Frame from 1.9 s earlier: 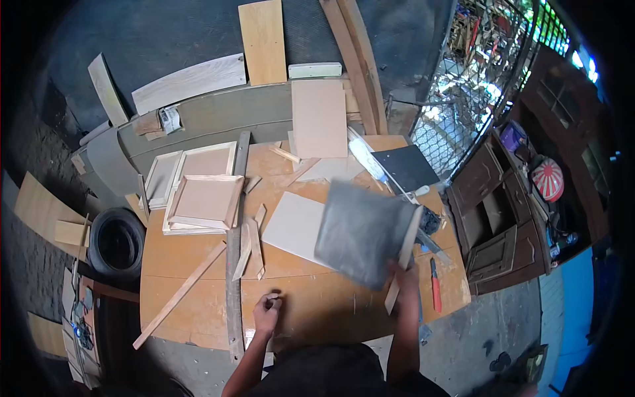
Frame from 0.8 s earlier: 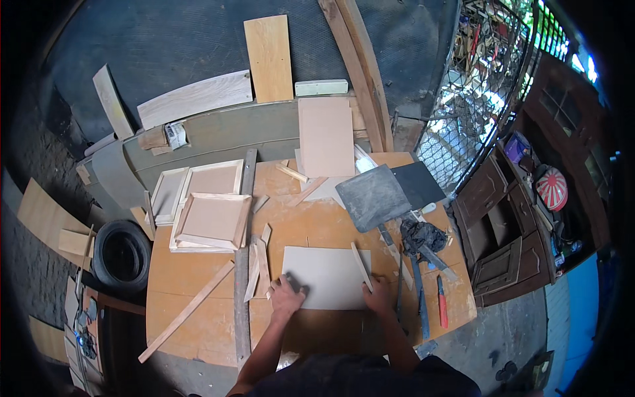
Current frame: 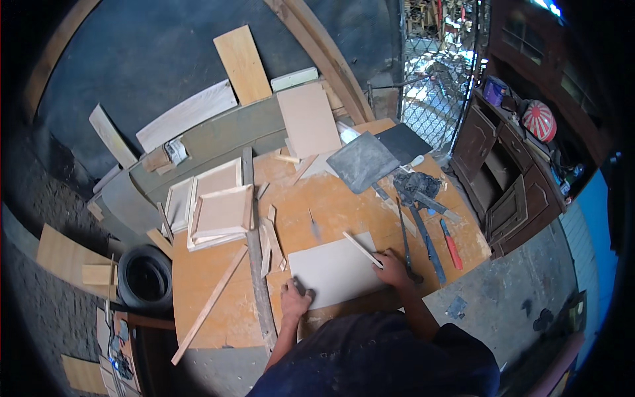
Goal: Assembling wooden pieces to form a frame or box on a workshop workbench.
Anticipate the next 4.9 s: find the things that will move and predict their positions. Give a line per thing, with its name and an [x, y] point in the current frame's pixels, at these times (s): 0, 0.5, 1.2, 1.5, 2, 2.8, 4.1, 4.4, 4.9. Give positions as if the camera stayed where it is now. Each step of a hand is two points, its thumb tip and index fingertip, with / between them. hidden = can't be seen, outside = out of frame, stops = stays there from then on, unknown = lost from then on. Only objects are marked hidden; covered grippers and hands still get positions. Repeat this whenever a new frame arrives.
long mitered wooden strip: [367, 254] [362, 252] [358, 255] [357, 257] [354, 259] [361, 265] [346, 242] [329, 249] [329, 249]
short mitered wooden strip with knots: [264, 241] hidden hidden hidden hidden [264, 241] [283, 304] stops
left hand: [310, 292]/[293, 280] [304, 289]/[288, 277] [331, 221]/[320, 213] [280, 261]/[268, 254] [310, 289]/[291, 277] [268, 252]/[259, 248] [286, 322]/[275, 314] [290, 318]/[278, 309] [292, 316]/[281, 306]
right hand: [373, 266]/[372, 254] [369, 264]/[368, 254] [382, 208]/[386, 194] [310, 213]/[313, 203] [363, 274]/[366, 263] [368, 277]/[373, 265] [349, 247]/[351, 243] [329, 255]/[330, 245] [329, 257]/[329, 246]

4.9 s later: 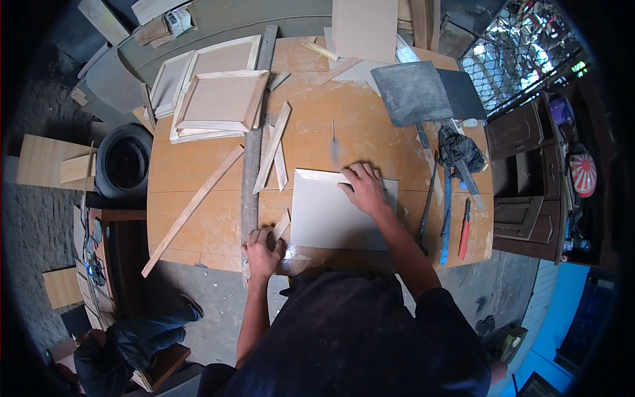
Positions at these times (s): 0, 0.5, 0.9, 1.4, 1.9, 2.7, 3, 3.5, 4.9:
short mitered wooden strip with knots: [279, 230] [277, 230] [278, 229] [301, 226] [330, 224] [391, 219] [425, 200] [406, 159] [404, 154]
long mitered wooden strip: [272, 147] [272, 147] [272, 147] [272, 147] [272, 147] [280, 149] [317, 212] [333, 236] [338, 240]
left hand: [281, 243]/[271, 229] [277, 242]/[268, 229] [277, 243]/[269, 229] [294, 240]/[291, 222] [311, 238]/[308, 222] [273, 184]/[267, 174] [292, 237]/[287, 224] [298, 243]/[300, 236] [296, 246]/[293, 231]
right hand: [340, 186]/[344, 173] [342, 186]/[341, 175] [341, 185]/[341, 175] [332, 204]/[333, 184] [351, 225]/[350, 212] [406, 233]/[411, 221] [431, 220]/[437, 212] [403, 177]/[412, 167] [374, 249]/[379, 235]

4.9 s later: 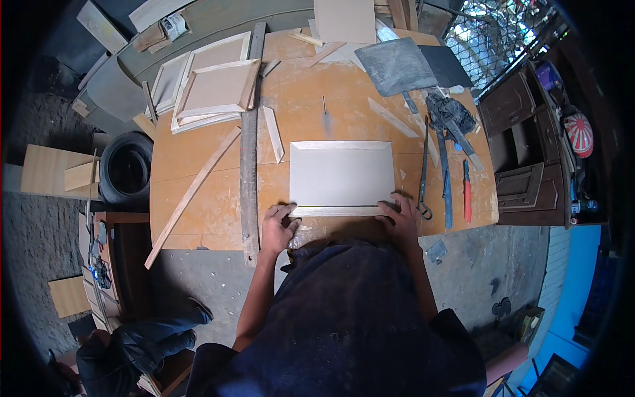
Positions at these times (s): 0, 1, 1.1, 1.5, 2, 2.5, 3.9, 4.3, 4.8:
short mitered wooden strip with knots: [393, 118] [393, 118] [393, 118] [393, 118] [393, 118] [395, 113] [395, 168] stops
left hand: [297, 222]/[293, 206] [285, 223]/[283, 217] stops
right hand: [377, 219]/[381, 205] [392, 220]/[395, 215] [392, 220]/[395, 215] [393, 220]/[395, 215] [406, 150]/[410, 141] [393, 131]/[402, 131] [386, 182]/[398, 180] stops

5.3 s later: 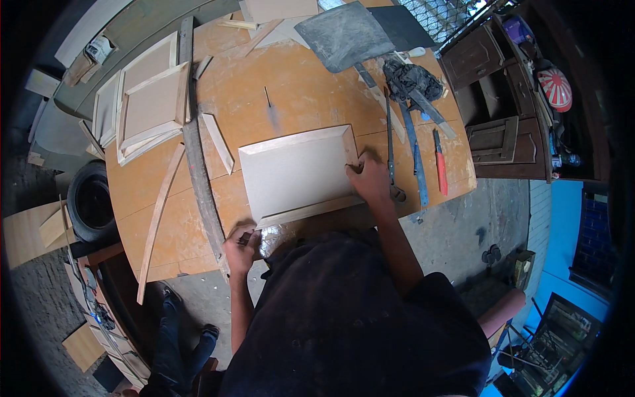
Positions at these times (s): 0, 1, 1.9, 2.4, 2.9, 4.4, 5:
short mitered wooden strip with knots: [352, 157] [352, 159] [352, 158] [359, 156] [387, 154] [360, 154] [359, 161]
right hand: [347, 168]/[360, 165] [354, 165]/[362, 164] [347, 172]/[361, 167] [354, 169]/[365, 168] [393, 167]/[391, 156] [362, 143]/[361, 143] [359, 153]/[359, 149]

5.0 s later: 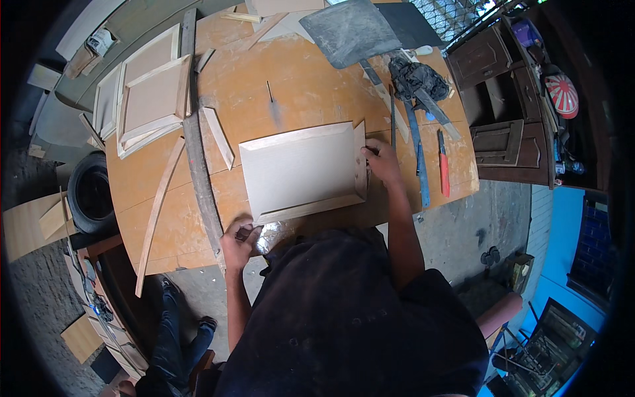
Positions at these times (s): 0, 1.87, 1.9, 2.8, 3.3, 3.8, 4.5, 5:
left hand: [258, 230]/[251, 223] [256, 230]/[251, 223] [256, 230]/[251, 223] [259, 230]/[250, 220] [266, 231]/[257, 210] [259, 225]/[253, 214] stops
right hand: [361, 150]/[361, 146] [347, 159]/[357, 148] [347, 159]/[357, 148] [362, 178]/[366, 165] [361, 203]/[361, 177] [359, 204]/[358, 176] [363, 198]/[350, 182] [360, 200]/[349, 182]

